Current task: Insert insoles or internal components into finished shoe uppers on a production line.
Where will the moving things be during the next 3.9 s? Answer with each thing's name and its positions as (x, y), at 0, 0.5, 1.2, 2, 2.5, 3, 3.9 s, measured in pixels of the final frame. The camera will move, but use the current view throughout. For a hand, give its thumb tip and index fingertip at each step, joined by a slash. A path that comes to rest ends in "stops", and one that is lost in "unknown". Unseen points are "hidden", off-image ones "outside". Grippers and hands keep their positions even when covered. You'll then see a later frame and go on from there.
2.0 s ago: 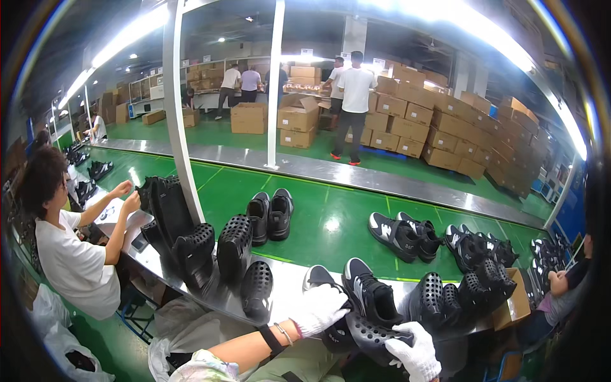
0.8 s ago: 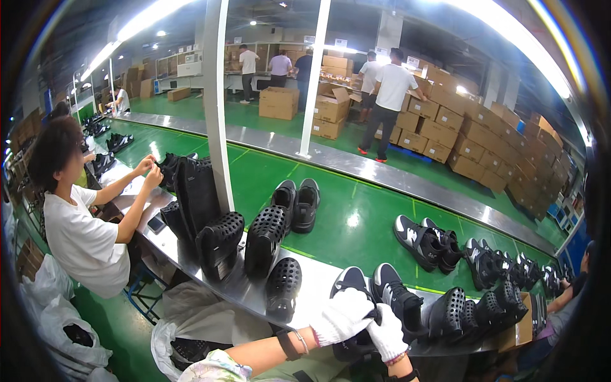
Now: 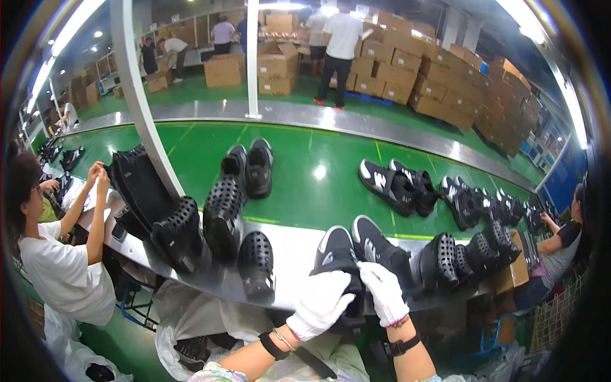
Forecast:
black and white sneaker, left foot: (338, 271) (336, 281) (341, 277) (347, 264) (345, 263) (347, 262) (311, 217)
black and white sneaker, right foot: (382, 251) (382, 251) (383, 261) (373, 241) (374, 239) (375, 239) (341, 191)
left hand: (347, 297)/(348, 281) (315, 296)/(314, 279) (338, 302)/(322, 277) (339, 290)/(336, 274) (318, 266)/(315, 260) (333, 289)/(333, 277) (307, 296)/(307, 288)
right hand: (363, 274)/(361, 267) (360, 276)/(356, 268) (390, 310)/(402, 282) (364, 311)/(375, 297) (364, 306)/(379, 296) (368, 304)/(382, 293) (319, 229)/(329, 219)

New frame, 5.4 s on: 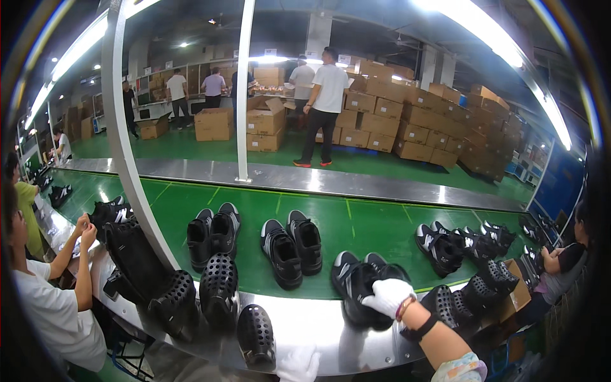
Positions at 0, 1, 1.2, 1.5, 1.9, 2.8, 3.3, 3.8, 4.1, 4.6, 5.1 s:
black and white sneaker, left foot: (353, 289) (361, 330) (353, 327) (356, 327) (364, 315) (353, 328) stops
black and white sneaker, right foot: (385, 277) (401, 332) (401, 332) (401, 332) (401, 332) (396, 339) (370, 326) (372, 329) (368, 331) (365, 328) (384, 332)
black perforated shoe insert: (440, 310) (440, 310) (436, 310) (441, 310) (366, 347) (429, 327) (431, 338) (409, 344) (412, 350) (392, 354) (403, 349)
left hand: (316, 363)/(313, 350) (351, 368)/(353, 356) (361, 370)/(366, 358) (364, 372)/(369, 358) (371, 344)/(368, 315) (409, 319)/(401, 301) (393, 327)/(386, 316) (395, 336)/(386, 322) (389, 321)/(382, 319) (380, 297)/(377, 301) (389, 328)/(371, 330)
right hand: (366, 301)/(379, 296) (470, 325)/(474, 313) (447, 331)/(447, 318) (456, 330)/(454, 321) outside/(402, 367) (436, 355)/(447, 332) (439, 364)/(451, 342) (416, 366)/(430, 344) (423, 371)/(433, 350) (401, 380)/(416, 358) (410, 367)/(421, 347)

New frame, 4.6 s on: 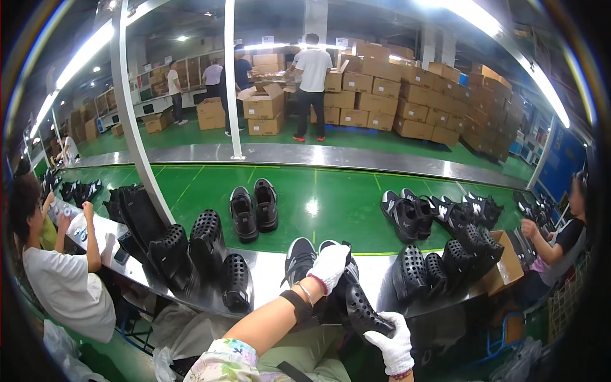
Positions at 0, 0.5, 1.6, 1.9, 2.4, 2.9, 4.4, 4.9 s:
black and white sneaker, right foot: (337, 282) (345, 279) (343, 283) (351, 277) (350, 285) (347, 289) (341, 299) (353, 278)
black perforated shoe insert: (363, 310) (375, 307) hidden hidden hidden hidden hidden hidden
left hand: (350, 252)/(349, 257) (348, 275)/(335, 278) (353, 275)/(354, 271) (351, 286)/(350, 259) (345, 304)/(332, 272) (339, 304)/(331, 279) (328, 300)/(329, 287) (315, 316)/(318, 303)
right hand: (368, 336)/(384, 315) (378, 324)/(391, 305) (353, 299)/(367, 278) (356, 287)/(364, 270) (363, 304)/(365, 294) (354, 303)/(366, 296) (356, 313)/(358, 311) (371, 279)/(374, 267)

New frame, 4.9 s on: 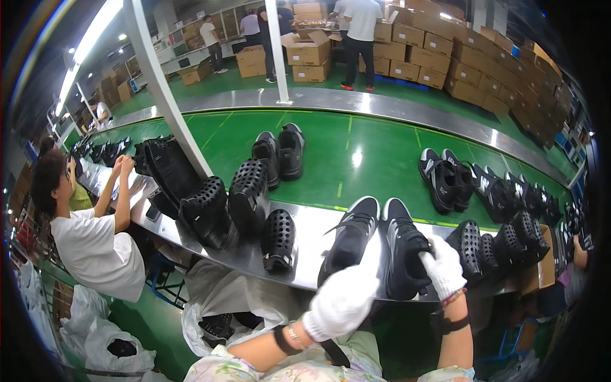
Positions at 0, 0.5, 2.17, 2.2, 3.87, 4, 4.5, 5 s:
black and white sneaker, left foot: (349, 239) (349, 239) (357, 238) (357, 237) (354, 256) (355, 257) (354, 263) (353, 262)
black perforated shoe insert: (279, 240) (278, 237) (387, 293) (385, 293) hidden hidden hidden hidden
left hand: (363, 292)/(370, 279) (263, 249)/(255, 242) (366, 262)/(367, 250) (367, 262)/(368, 250) (362, 276)/(363, 257) (354, 280)/(352, 260) (332, 279)/(331, 271) (324, 291)/(325, 278)
right hand: (423, 252)/(428, 239) (282, 265)/(284, 247) (400, 304)/(416, 286) (398, 302)/(414, 285) (376, 258)/(374, 251) (377, 258)/(374, 251) (374, 259)/(370, 251) (379, 268)/(378, 255)

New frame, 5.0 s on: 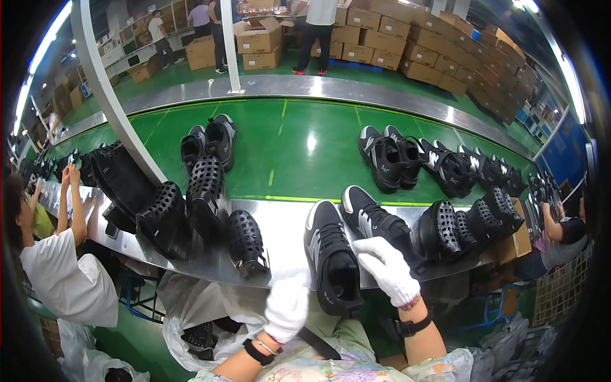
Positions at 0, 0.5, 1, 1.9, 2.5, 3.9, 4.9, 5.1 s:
black and white sneaker, left foot: (332, 256) (332, 246) (346, 220) (287, 154) stops
black and white sneaker, right foot: (379, 223) (379, 223) (378, 216) (315, 149) stops
black and white sneaker, left foot: (380, 159) (380, 159) (380, 159) (375, 163) (360, 180) (329, 231) (330, 226) (330, 226)
black and white sneaker, right foot: (405, 156) (405, 156) (405, 156) (401, 152) (392, 177) (388, 256) (379, 239) (370, 240)
black perforated shoe insert: (439, 228) (439, 228) (439, 228) (439, 228) (439, 228) (455, 223) (441, 256) (423, 275)
left hand: (305, 289)/(304, 276) (332, 274)/(315, 245) (338, 244)/(321, 222) (309, 281)/(309, 269) (308, 275)/(305, 266) (353, 286)/(356, 267) (388, 263)/(393, 245) (371, 247)/(371, 239)
right hand: (361, 260)/(358, 246) (354, 261)/(354, 246) (354, 284)/(360, 251) (379, 178)/(384, 167) (369, 194)/(380, 192) (457, 257)/(459, 241) (443, 282)/(466, 255) (424, 299)/(448, 273)

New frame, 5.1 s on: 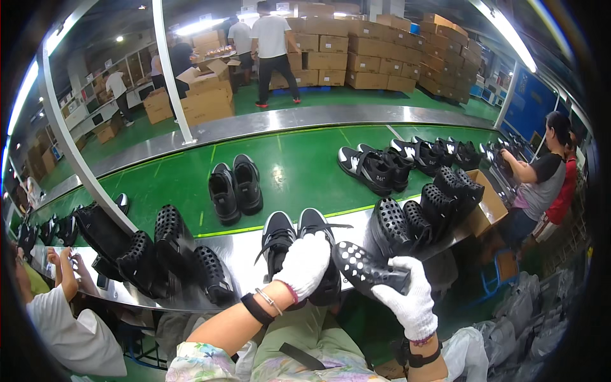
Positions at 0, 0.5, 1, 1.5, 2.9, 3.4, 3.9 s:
black and white sneaker, right foot: (319, 250) (324, 255) (323, 253) (322, 256) (329, 265) stops
left hand: (318, 256)/(317, 249) (331, 251)/(326, 246) (330, 272)/(307, 240) (320, 254)/(308, 237) (321, 279)/(325, 272) (316, 276)/(321, 262) (323, 275)/(317, 251)
right hand: (374, 291)/(395, 262) (334, 280)/(355, 259) (346, 268)/(350, 244) (327, 253)/(334, 246) (337, 262)/(338, 269) (353, 270)/(350, 268) (337, 288)/(347, 269)

